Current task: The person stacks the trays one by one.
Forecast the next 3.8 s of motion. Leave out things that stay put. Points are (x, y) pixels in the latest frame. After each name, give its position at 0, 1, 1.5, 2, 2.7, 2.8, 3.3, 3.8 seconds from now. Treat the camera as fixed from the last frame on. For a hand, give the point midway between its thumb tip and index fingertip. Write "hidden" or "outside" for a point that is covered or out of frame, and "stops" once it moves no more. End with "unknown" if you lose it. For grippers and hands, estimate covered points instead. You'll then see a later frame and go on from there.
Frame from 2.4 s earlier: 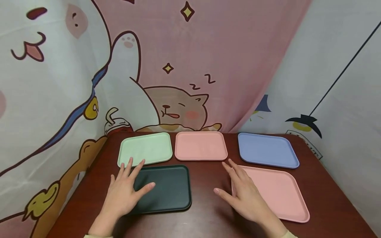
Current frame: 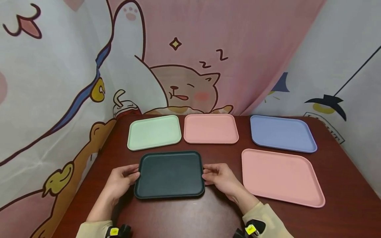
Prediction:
dark green tray: (170, 175) (173, 173) (175, 172) (179, 171) (186, 171) (187, 170) (192, 170) (198, 171)
left hand: (143, 170) (144, 168) (145, 166) (148, 165) (155, 163) (156, 163) (160, 163) (165, 162)
right hand: (207, 171) (209, 172) (213, 171) (217, 170) (226, 171) (227, 171) (232, 171) (238, 172)

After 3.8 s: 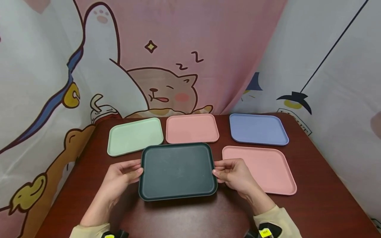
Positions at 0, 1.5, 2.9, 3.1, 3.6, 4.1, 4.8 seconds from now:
dark green tray: (178, 171) (188, 172) (190, 174) stops
left hand: (146, 165) (158, 166) (161, 169) (161, 169) (161, 170) (160, 170) (163, 166)
right hand: (218, 169) (225, 171) (225, 174) (225, 175) (225, 177) (225, 175) (233, 170)

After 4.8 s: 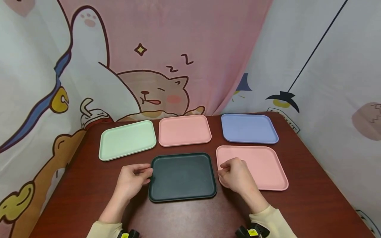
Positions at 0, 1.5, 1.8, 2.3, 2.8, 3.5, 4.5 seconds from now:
left hand: (155, 168) (188, 157) (199, 158) (209, 158) (217, 159) (223, 161) (223, 160)
right hand: (225, 169) (267, 159) (273, 158) (280, 158) (290, 160) (288, 164) (289, 166)

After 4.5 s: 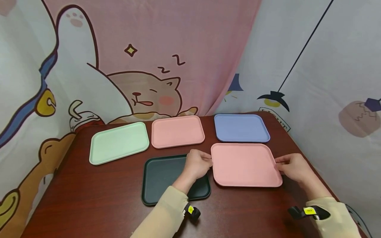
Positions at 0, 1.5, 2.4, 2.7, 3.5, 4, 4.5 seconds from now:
large pink tray: (246, 164) (239, 162) (219, 167) (211, 169) (195, 172) (187, 174) (183, 174)
left hand: (217, 161) (208, 158) (186, 162) (178, 166) (162, 171) (154, 173) (150, 174)
right hand: (281, 164) (277, 161) (256, 164) (249, 165) (233, 167) (225, 168) (221, 169)

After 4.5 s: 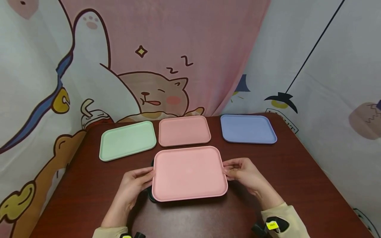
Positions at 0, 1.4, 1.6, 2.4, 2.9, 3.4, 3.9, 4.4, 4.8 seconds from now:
large pink tray: (189, 173) (185, 174) (184, 174) stops
left hand: (157, 171) (156, 173) (155, 173) (153, 174) (154, 174) (154, 174) (153, 172) (151, 169) (148, 164)
right hand: (227, 168) (220, 170) (219, 171) (217, 171) (217, 172) (218, 172) (222, 168) (224, 165) (226, 160)

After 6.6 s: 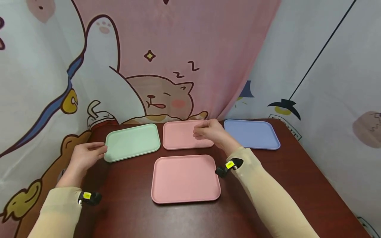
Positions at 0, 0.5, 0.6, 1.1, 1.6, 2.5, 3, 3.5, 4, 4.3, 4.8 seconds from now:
light green tray: (132, 142) (132, 142) (132, 142) (132, 142) (132, 142) (132, 142) (130, 144) (130, 138) (130, 137) (133, 137) (143, 137)
right hand: (198, 130) (185, 126) (182, 127) (168, 129) (164, 132) (163, 135) (163, 136) (158, 129) (159, 128) (163, 128) (174, 128)

